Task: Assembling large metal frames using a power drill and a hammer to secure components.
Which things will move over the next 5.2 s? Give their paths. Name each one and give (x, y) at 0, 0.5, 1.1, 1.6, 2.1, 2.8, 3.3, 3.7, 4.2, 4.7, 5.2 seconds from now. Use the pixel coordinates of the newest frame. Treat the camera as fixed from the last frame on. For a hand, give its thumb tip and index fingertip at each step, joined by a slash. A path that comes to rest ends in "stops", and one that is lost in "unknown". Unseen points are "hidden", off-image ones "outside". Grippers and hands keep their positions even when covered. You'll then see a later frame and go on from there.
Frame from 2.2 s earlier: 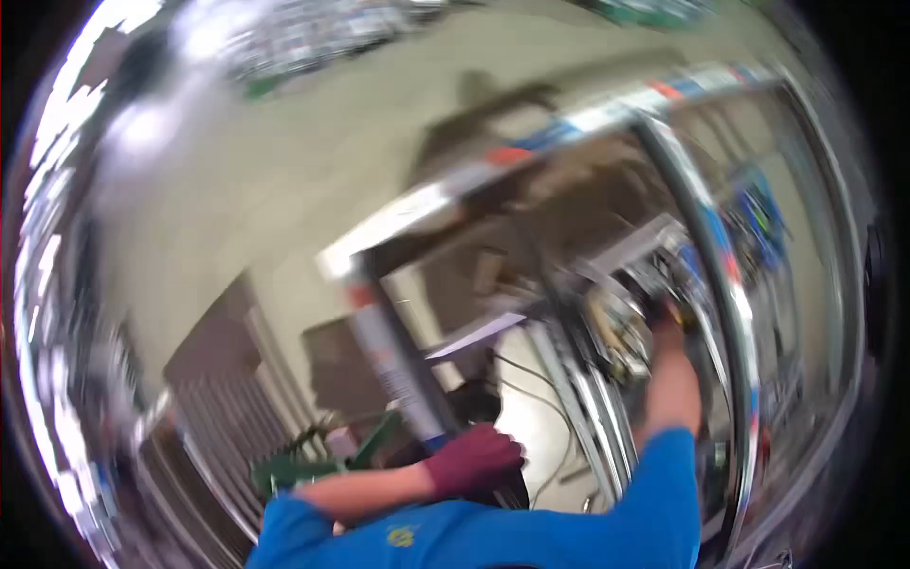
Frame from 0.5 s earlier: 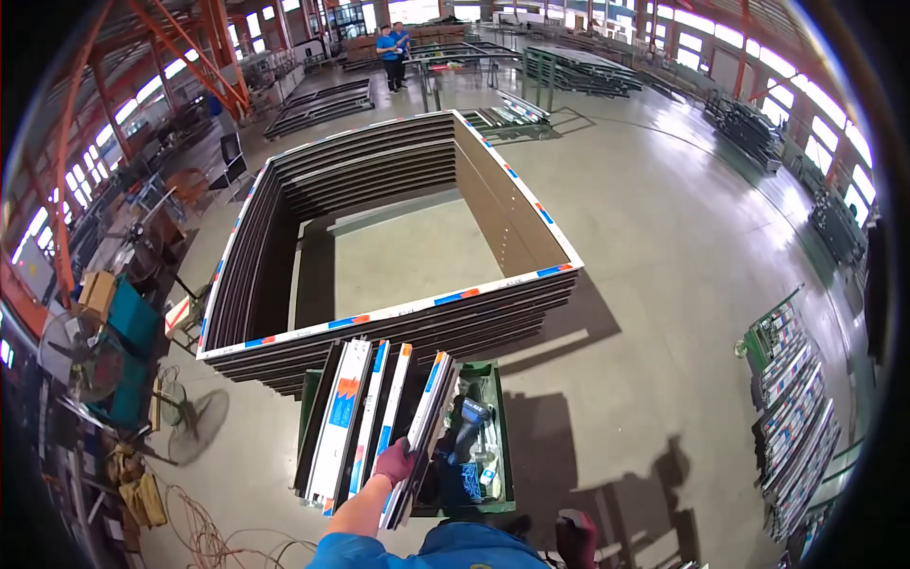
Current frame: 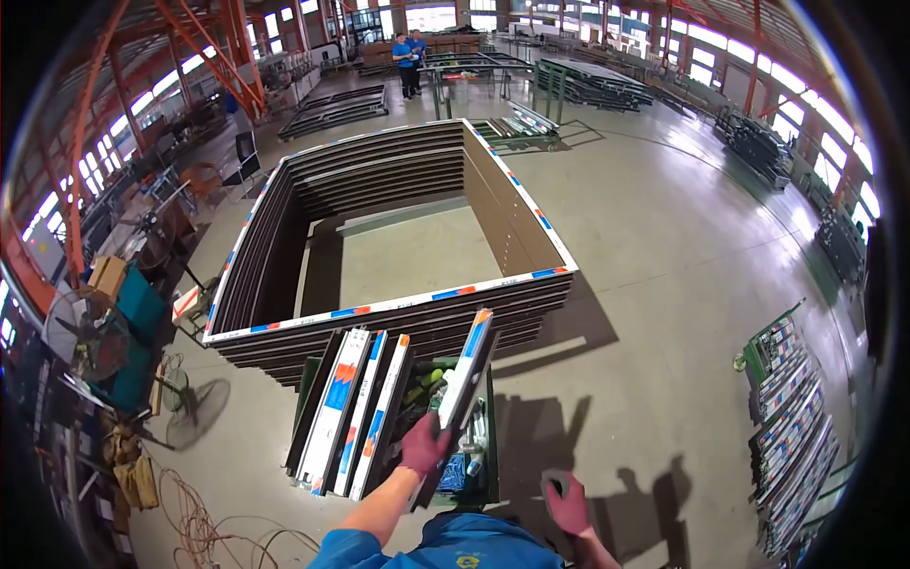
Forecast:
short metal profile with printed film: (455, 401) (641, 408) (646, 468) (639, 463) (615, 502) (631, 495) (622, 488) (587, 470) (503, 450) (500, 452) (512, 459)
left hand: (450, 431)/(435, 413) (584, 444)/(584, 409) (592, 396)/(593, 383) (594, 395)/(581, 369) (557, 431)/(555, 429) (573, 432)/(576, 415) (577, 470)/(577, 458) (574, 477)/(578, 466) (460, 406)/(475, 399) (439, 401)/(456, 394) (431, 389)/(450, 383)
right hand: (544, 485)/(548, 475) (604, 415)/(628, 384) (591, 487)/(610, 443) (592, 485)/(626, 444) (584, 510)/(611, 472) (590, 503)/(626, 470) (582, 501)/(620, 467) (568, 490)/(602, 445) (577, 494)/(582, 481) (592, 499)/(596, 494) (605, 500)/(603, 495)

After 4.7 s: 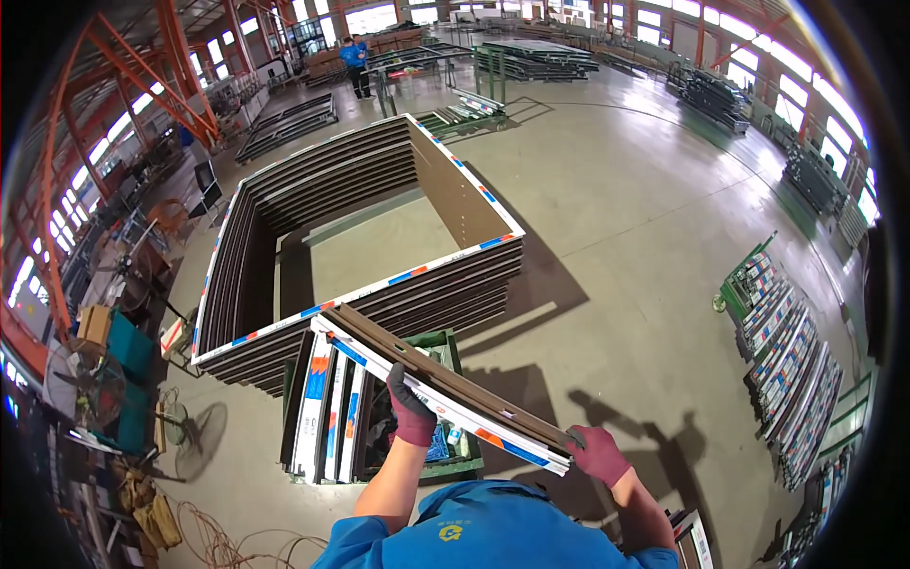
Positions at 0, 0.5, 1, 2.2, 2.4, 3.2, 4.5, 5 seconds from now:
short metal profile with printed film: (438, 394) (439, 394) (452, 389) (448, 379) (465, 378) (503, 385) (614, 343) (649, 339)
left hand: (396, 367)/(412, 359) (383, 354)/(402, 348) (380, 368)/(408, 355) (370, 343)/(396, 333) (376, 341)/(399, 327) (464, 356)/(474, 358) (622, 330)/(616, 338) (659, 347)/(658, 353)
right hand: (564, 445)/(569, 440) (574, 444)/(573, 439) (546, 418)/(563, 398) (586, 429)/(597, 411) (565, 432)/(577, 417) (593, 459)/(603, 463) (668, 444)/(672, 446) (648, 372)/(665, 367)

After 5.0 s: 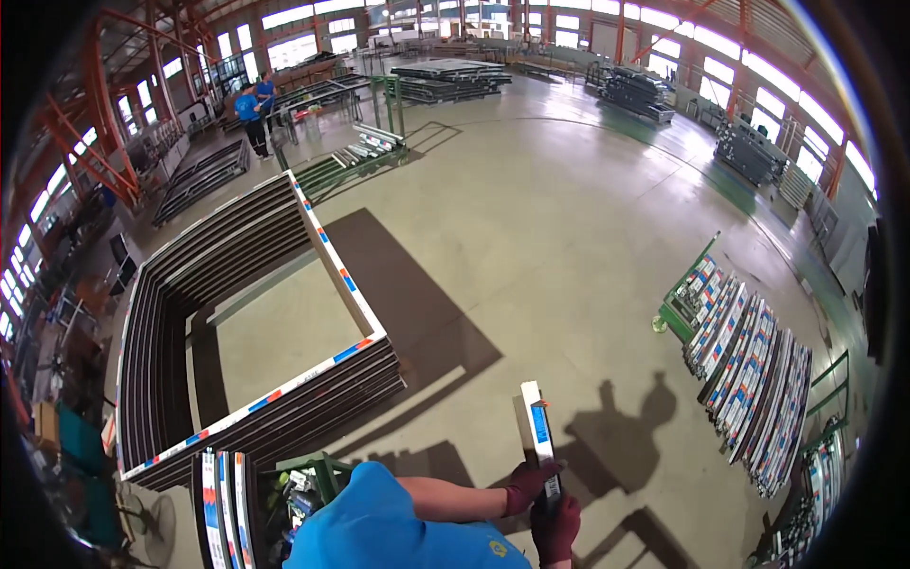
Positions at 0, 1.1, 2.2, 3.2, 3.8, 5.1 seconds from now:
short metal profile with printed film: (543, 458) (610, 518) outside outside outside (361, 542)
left hand: (557, 465)/(558, 467) (529, 502)/(525, 508) (600, 559)/(600, 561) outside stops
right hand: (538, 503)/(562, 494) (570, 567)/(586, 568) outside outside (420, 550)/(396, 551) (401, 520)/(391, 509)

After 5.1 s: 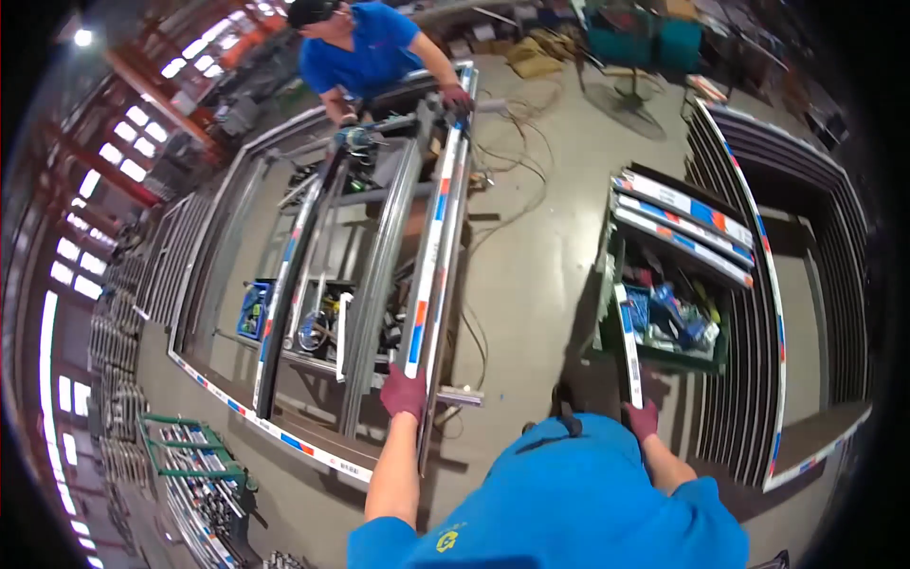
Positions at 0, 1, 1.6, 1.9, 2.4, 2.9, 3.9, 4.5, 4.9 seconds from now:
short metal profile with printed film: (628, 350) (630, 341) (633, 344) (625, 348) (614, 352) (610, 355) (599, 354) stops
large rectangular metal frame: (313, 270) (291, 265) (300, 282) (302, 282) (302, 285) (304, 288) (284, 284) (276, 282) (275, 279)
right hand: (629, 404)/(641, 399) (625, 398)/(636, 392) (627, 399)/(641, 391) (623, 403)/(637, 393) (619, 407)/(633, 396) (619, 408)/(633, 396) (614, 410)/(630, 396) (606, 400)/(622, 388) (602, 398)/(618, 385)

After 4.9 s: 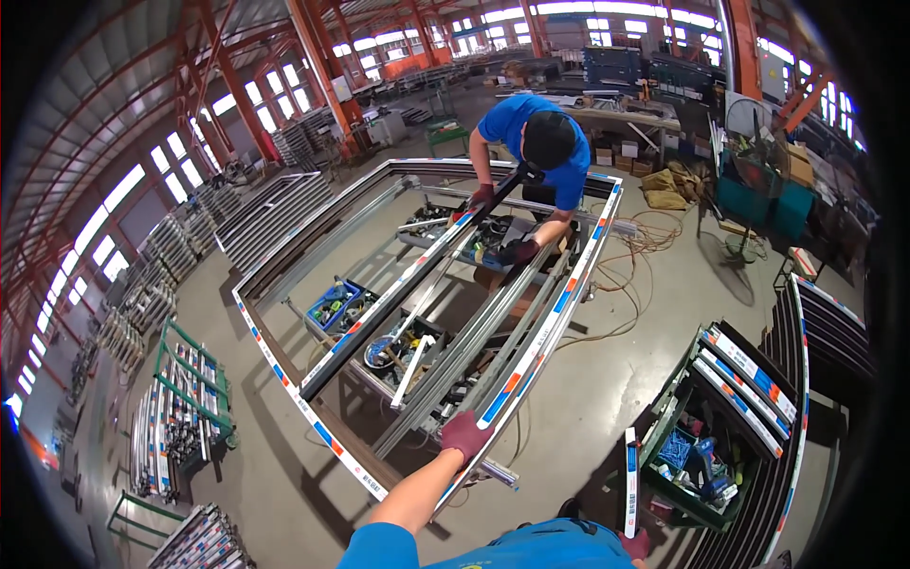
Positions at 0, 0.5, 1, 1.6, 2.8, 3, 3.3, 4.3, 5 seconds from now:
large rectangular metal frame: (418, 296) (419, 296) (420, 296) (421, 296) (400, 302) (398, 302) (396, 303) (421, 312) (423, 313)
right hand: (615, 524)/(633, 519) (615, 520)/(633, 514) (620, 523)/(638, 518) (623, 526)/(641, 520) (621, 539)/(638, 534) (621, 538)/(639, 531) (622, 538)/(640, 531) (625, 541)/(641, 532) (633, 543)/(655, 526)

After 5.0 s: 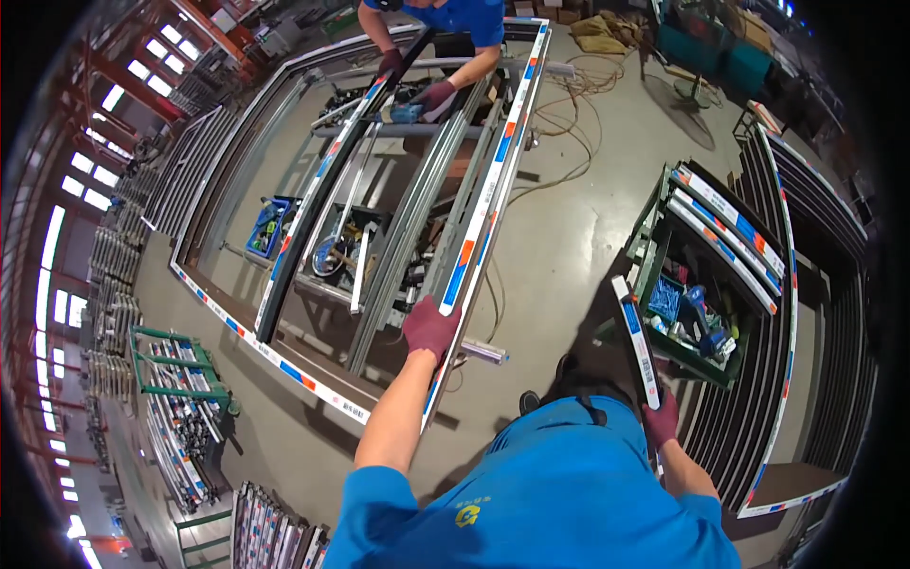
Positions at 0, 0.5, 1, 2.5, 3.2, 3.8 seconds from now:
short metal profile with printed film: (636, 344) (612, 298) (608, 255) (434, 119) stops
large rectangular metal frame: (348, 199) (369, 181) (381, 176) (370, 180) (399, 170) (399, 167)
left hand: (458, 307)/(434, 305) (453, 323)/(430, 320) (450, 324)/(429, 317) (522, 216)/(499, 203) (516, 230)/(489, 215) (514, 230)/(488, 217)
right hand: (642, 408)/(660, 388) (636, 361)/(651, 336) (634, 322)/(645, 288) (445, 121)/(449, 116) (453, 109)/(452, 106) (469, 121)/(460, 114)

